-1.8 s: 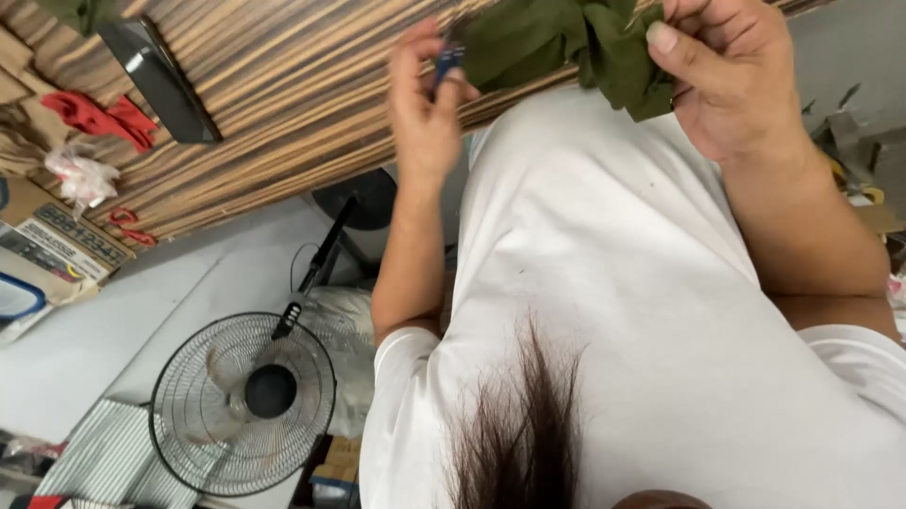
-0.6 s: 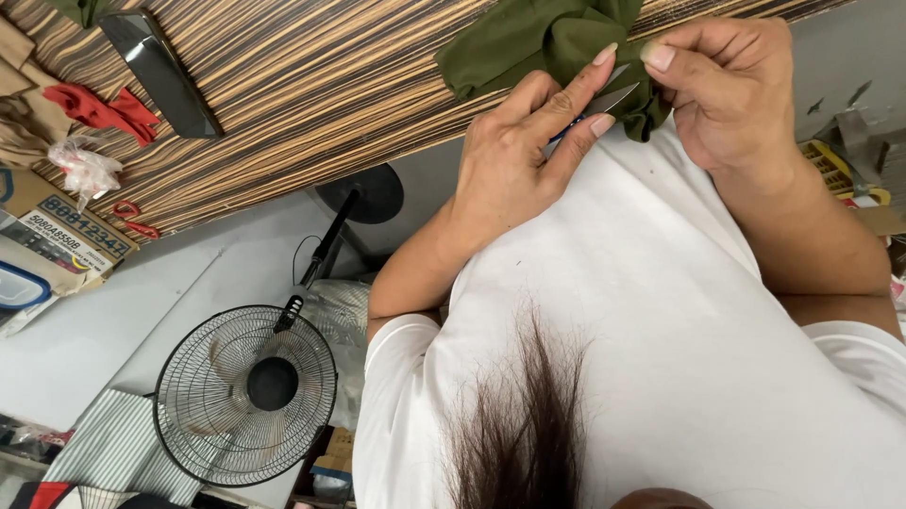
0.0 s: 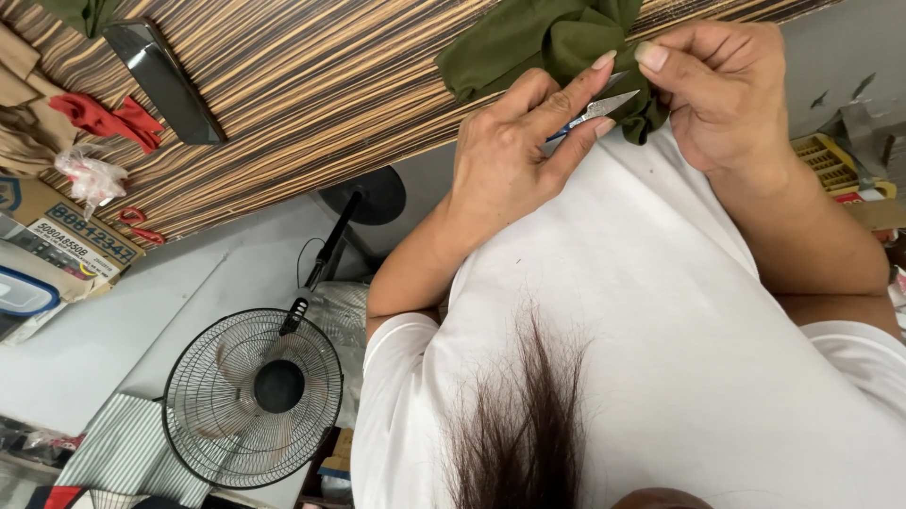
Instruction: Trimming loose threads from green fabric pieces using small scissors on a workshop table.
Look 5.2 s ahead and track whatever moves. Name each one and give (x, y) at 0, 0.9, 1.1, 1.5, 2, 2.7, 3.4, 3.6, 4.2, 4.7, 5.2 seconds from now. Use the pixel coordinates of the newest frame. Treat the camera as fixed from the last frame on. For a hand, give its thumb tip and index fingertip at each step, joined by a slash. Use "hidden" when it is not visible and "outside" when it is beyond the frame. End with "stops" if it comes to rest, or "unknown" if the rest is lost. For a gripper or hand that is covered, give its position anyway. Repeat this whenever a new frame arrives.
small blue-handled thread snips: (583, 113) (587, 115) (580, 114) (575, 111) (571, 110) (566, 110) (569, 113) (568, 114) (561, 112) (564, 117) (498, 102)
left hand: (603, 120)/(603, 61) (616, 125)/(607, 67) (609, 125)/(600, 69) (602, 117)/(589, 62) (597, 116)/(583, 58) (594, 118)/(580, 62) (596, 117)/(581, 67) (595, 118)/(580, 68) (589, 119)/(576, 63) (591, 124)/(580, 71) (553, 105)/(552, 93)
right hand: (644, 49)/(640, 53) (639, 50)/(634, 53) (642, 49)/(635, 54) (640, 45)/(639, 54) (639, 49)/(636, 54) (634, 50)/(631, 53) (628, 54)/(626, 55) (622, 53)/(621, 56) (626, 59)/(623, 60) (620, 65)/(616, 62) (623, 53)/(620, 52)

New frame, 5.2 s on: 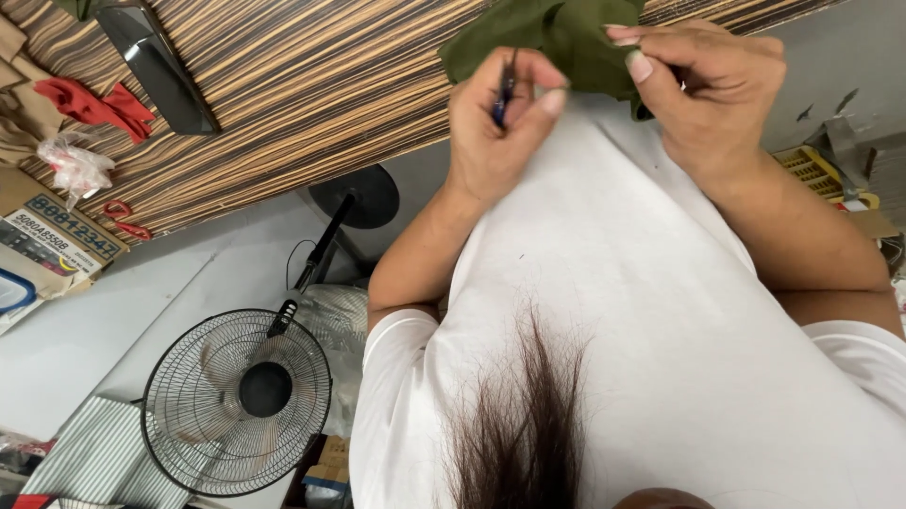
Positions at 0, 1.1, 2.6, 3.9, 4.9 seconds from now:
small blue-handled thread snips: (504, 91) (582, 88) (581, 81) (594, 68) (479, 83)
olive green fabric piece: (563, 38) (551, 32) (552, 30) (595, 52) (595, 92)
left hand: (559, 95)/(558, 83) (587, 79)/(594, 74) (585, 71)/(574, 76) (562, 52)/(582, 51) (513, 76)/(512, 71)
right hand: (629, 46)/(625, 45) (608, 73)/(611, 64) (618, 40)/(625, 65) (622, 38)/(626, 48) (635, 71)/(633, 69)

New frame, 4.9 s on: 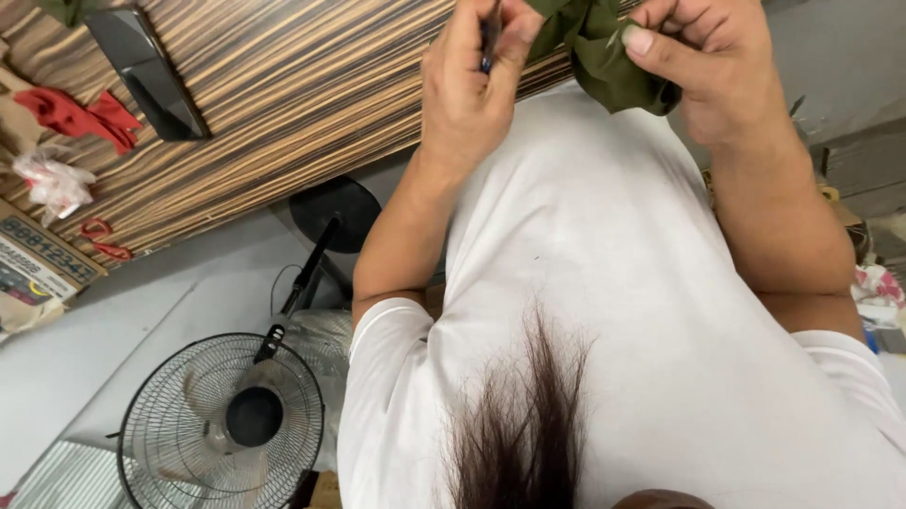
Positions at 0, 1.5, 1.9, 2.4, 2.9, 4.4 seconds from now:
small blue-handled thread snips: (490, 37) (501, 51) (482, 54) (482, 54) (476, 122) (505, 164)
olive green fabric piece: (597, 49) (543, 72) (542, 82) (530, 91) (510, 54) (512, 58)
left hand: (524, 23)/(520, 27) (535, 55)/(524, 41) (512, 49)/(513, 46) (518, 48)/(519, 45) (486, 83)/(512, 67) (486, 160)/(514, 153)
right hand: (631, 35)/(629, 34) (548, 109)/(573, 49) (586, 82)/(568, 83) (552, 101)/(562, 93) (555, 77)/(553, 71) (540, 126)/(543, 149)

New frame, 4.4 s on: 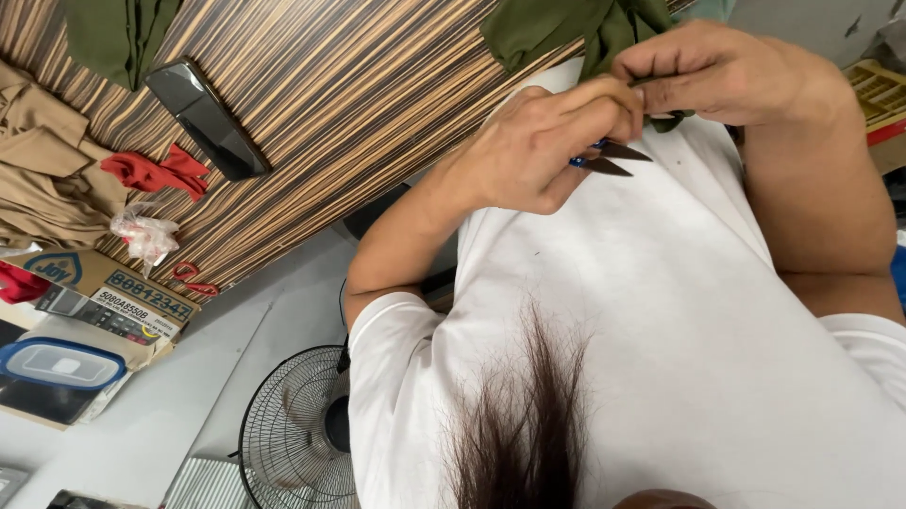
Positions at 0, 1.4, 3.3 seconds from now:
small blue-handled thread snips: (604, 156) (532, 64) (506, 3)
olive green fabric piece: (595, 31) (594, 51) (624, 27)
left hand: (578, 153)/(616, 142) (567, 60)/(565, 68) outside/(530, 15)
right hand: (631, 101)/(634, 126) (636, 65)/(617, 63) (727, 26)/outside

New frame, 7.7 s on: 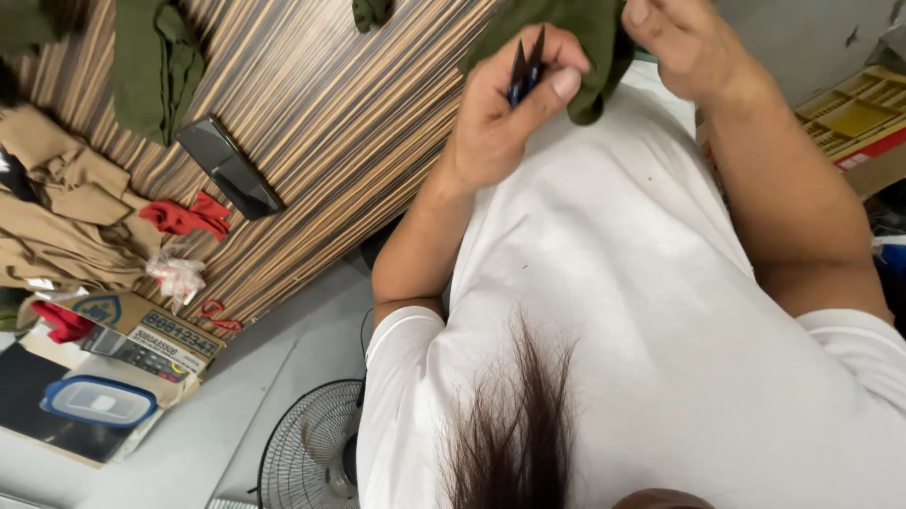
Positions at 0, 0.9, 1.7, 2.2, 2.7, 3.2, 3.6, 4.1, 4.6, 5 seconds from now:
small blue-handled thread snips: (525, 73) (511, 66) (556, 88) (568, 81) (563, 81) (617, 90) (613, 70) (609, 71) stops
olive green fabric piece: (583, 40) (599, 70) (599, 88) (600, 101) (590, 105) (559, 39) (552, 35) (556, 27) stops
left hand: (566, 74)/(577, 67) (573, 46)/(568, 54) (588, 79)/(585, 65) (605, 78)/(589, 57) (579, 90)/(572, 86) (620, 112)/(620, 35) (622, 90)/(611, 14) (618, 87)/(607, 14) (619, 92)/(604, 14) (614, 100)/(602, 25)
right hand: (639, 5)/(603, 13) (625, 44)/(624, 43) (598, 86)/(610, 70) (628, 53)/(619, 50) (597, 72)/(607, 66) (653, 1)/(647, 25) (658, 15)/(650, 33) (653, 25)/(642, 32) (640, 33)/(634, 29) (634, 39)/(627, 42)

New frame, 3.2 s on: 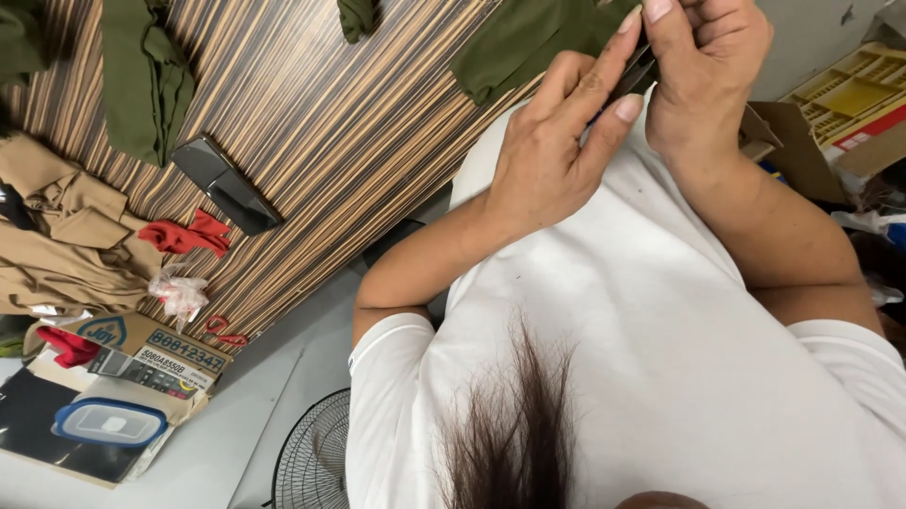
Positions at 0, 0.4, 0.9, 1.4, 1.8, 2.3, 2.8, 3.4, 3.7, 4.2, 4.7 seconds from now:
small blue-handled thread snips: (623, 85) (618, 64) (614, 66) (615, 62) (611, 68) (610, 59) (548, 70) (556, 42) (562, 37) (611, 58) (611, 60)
olive green fabric piece: (559, 35) (551, 31) (556, 23) (552, 22) (553, 23) (553, 24) (584, 37) (596, 55) (599, 60) (529, 29) (527, 31)
left hand: (627, 107)/(624, 29) (628, 84)/(614, 7) (623, 82)/(609, 7) (624, 87)/(607, 8) (620, 96)/(605, 19) (615, 81)/(608, 20) (600, 53)/(576, 7) (589, 31)/(585, 46) (596, 25)/(587, 49) (620, 69)/outside (619, 69)/(604, 2)
right hand: outside/(650, 16) (661, 5)/(653, 23) (656, 15)/(645, 23) (644, 25)/(637, 21) (638, 31)/(630, 34) (638, 35)/(635, 39) (640, 19)/(633, 22) (628, 26)/(625, 23) (626, 11)/(623, 22) outside/(657, 27) outside/(661, 28)

